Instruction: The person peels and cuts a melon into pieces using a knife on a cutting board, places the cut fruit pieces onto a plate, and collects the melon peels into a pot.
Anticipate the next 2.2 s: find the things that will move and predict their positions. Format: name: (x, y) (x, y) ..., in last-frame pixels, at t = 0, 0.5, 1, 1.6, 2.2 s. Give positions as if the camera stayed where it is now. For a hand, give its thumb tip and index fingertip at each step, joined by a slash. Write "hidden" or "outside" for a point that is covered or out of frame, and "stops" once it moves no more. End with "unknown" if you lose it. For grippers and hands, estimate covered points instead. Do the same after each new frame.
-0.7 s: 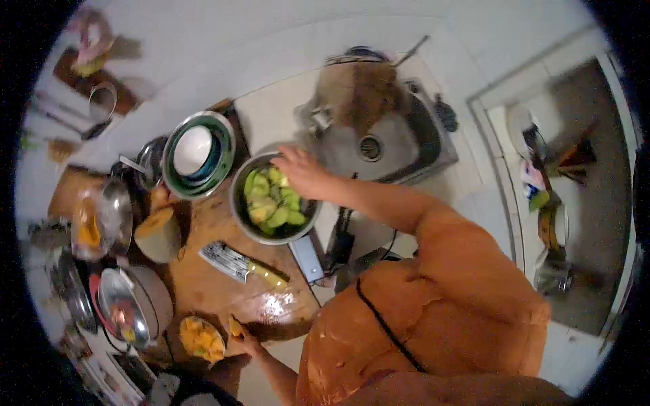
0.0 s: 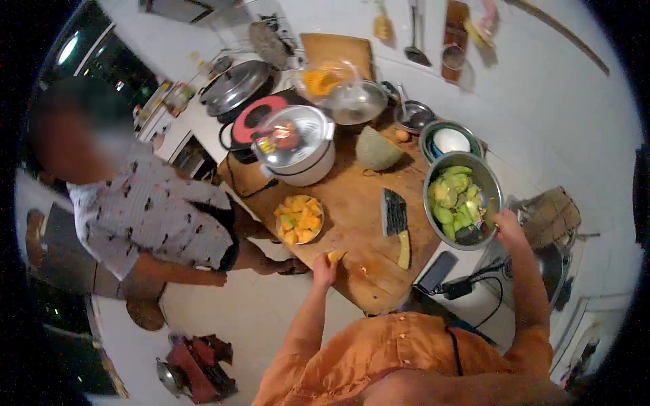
steel pot of green melon peels: (462, 200) (293, 211) (261, 243) (263, 246) (257, 257)
left hand: (337, 259)/(331, 257) (340, 258)/(334, 253) (338, 259)/(334, 251) (335, 254)/(328, 244) (336, 258)/(333, 256)
right hand: (494, 222)/(490, 214) (334, 215)/(328, 212) (297, 245)/(293, 240) (300, 246)/(297, 240) (286, 259)/(288, 250)

